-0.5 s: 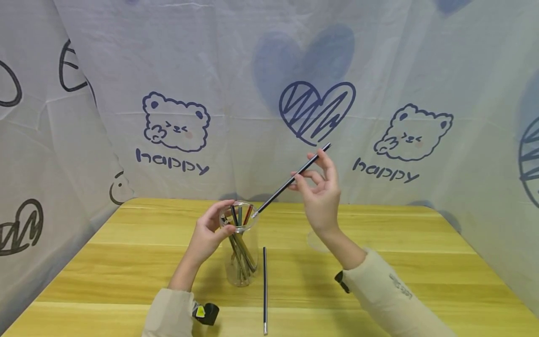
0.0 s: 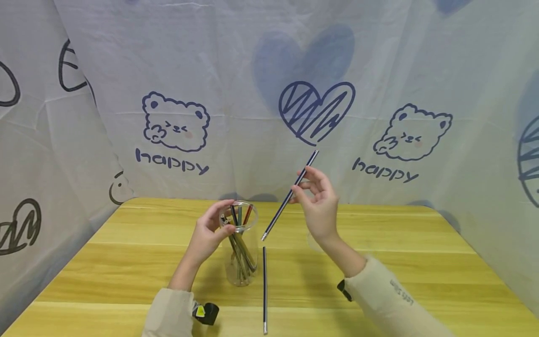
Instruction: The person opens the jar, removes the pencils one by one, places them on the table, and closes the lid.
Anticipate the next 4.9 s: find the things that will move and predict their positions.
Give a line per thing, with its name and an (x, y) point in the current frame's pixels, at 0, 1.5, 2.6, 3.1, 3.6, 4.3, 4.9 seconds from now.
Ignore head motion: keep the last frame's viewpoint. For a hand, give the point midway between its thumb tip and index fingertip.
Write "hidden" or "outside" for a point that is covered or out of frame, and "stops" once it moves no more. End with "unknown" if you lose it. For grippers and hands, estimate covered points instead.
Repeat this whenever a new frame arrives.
dark blue striped pencil: (290, 196) (272, 270) (269, 287) stops
right hand: (295, 177) (270, 241) (265, 260) (265, 261) (265, 258) (266, 235) (262, 208)

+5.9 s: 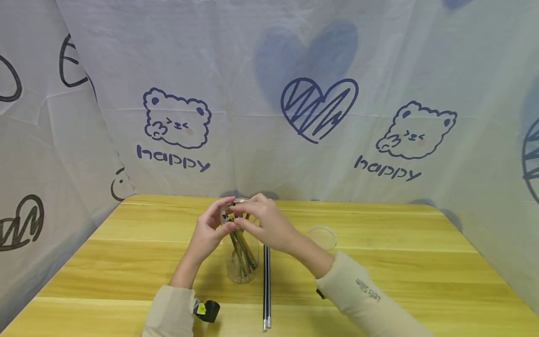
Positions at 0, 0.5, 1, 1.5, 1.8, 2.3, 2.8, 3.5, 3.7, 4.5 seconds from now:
yellow pencil: hidden hidden (241, 246) (248, 241) (250, 236) (253, 222) (262, 201) (279, 185) (282, 183) (292, 188)
right hand: (233, 214) (233, 219) (235, 219) (243, 210) (247, 204) (257, 185) (275, 173) (289, 166) (292, 166) (297, 173)

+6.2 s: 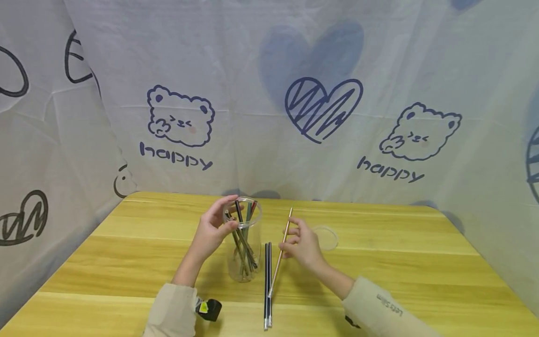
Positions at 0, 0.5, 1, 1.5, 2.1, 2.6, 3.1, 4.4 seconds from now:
yellow pencil: (280, 252) (278, 274) (275, 280) (274, 283) stops
right hand: (282, 228) (277, 247) (273, 256) (272, 260) (271, 261) (272, 256) (273, 247) (263, 202)

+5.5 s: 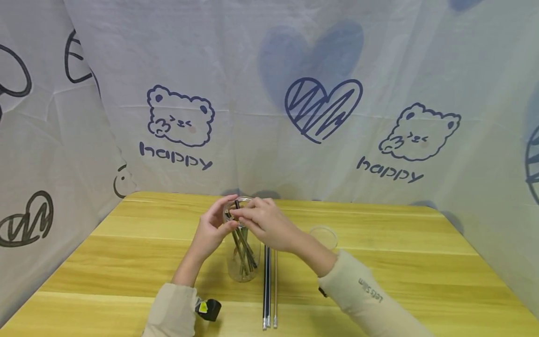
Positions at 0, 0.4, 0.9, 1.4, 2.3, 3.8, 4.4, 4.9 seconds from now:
black striped pencil: hidden hidden (243, 243) (251, 236) (270, 193) (302, 192) (295, 224) (291, 247)
right hand: (235, 215) (234, 216) (236, 217) (248, 202) (282, 170) (300, 181) (291, 205) (287, 227)

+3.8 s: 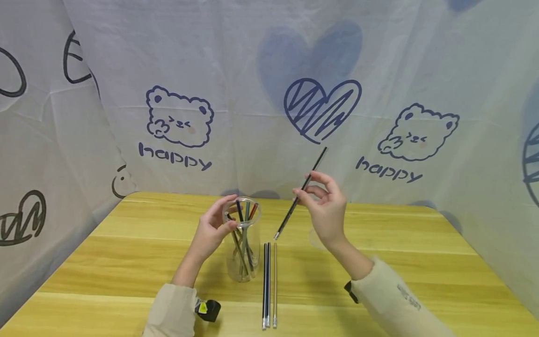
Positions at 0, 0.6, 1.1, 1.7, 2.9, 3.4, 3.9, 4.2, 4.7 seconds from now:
black striped pencil: (301, 193) (293, 225) (290, 248) (285, 271) (256, 279) (270, 291) (281, 291) (282, 284) (280, 285)
right hand: (299, 182) (290, 205) (286, 227) (282, 247) (272, 259) (276, 259) (278, 253) (279, 249) (277, 253)

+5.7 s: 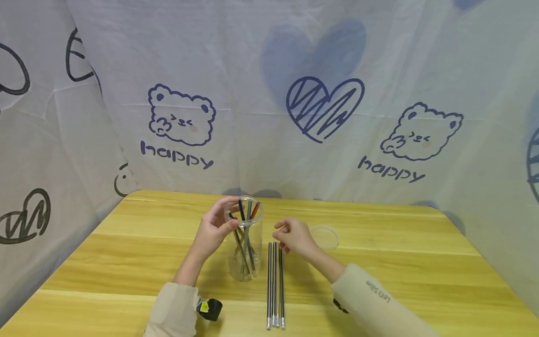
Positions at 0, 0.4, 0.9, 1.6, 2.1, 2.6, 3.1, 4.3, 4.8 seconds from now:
black striped pencil: hidden hidden hidden hidden hidden (245, 243) (247, 242) (269, 198) (281, 188)
right hand: (272, 229) (271, 211) (258, 199) (235, 211) (233, 213) (235, 217) (243, 206) (275, 177) (288, 172)

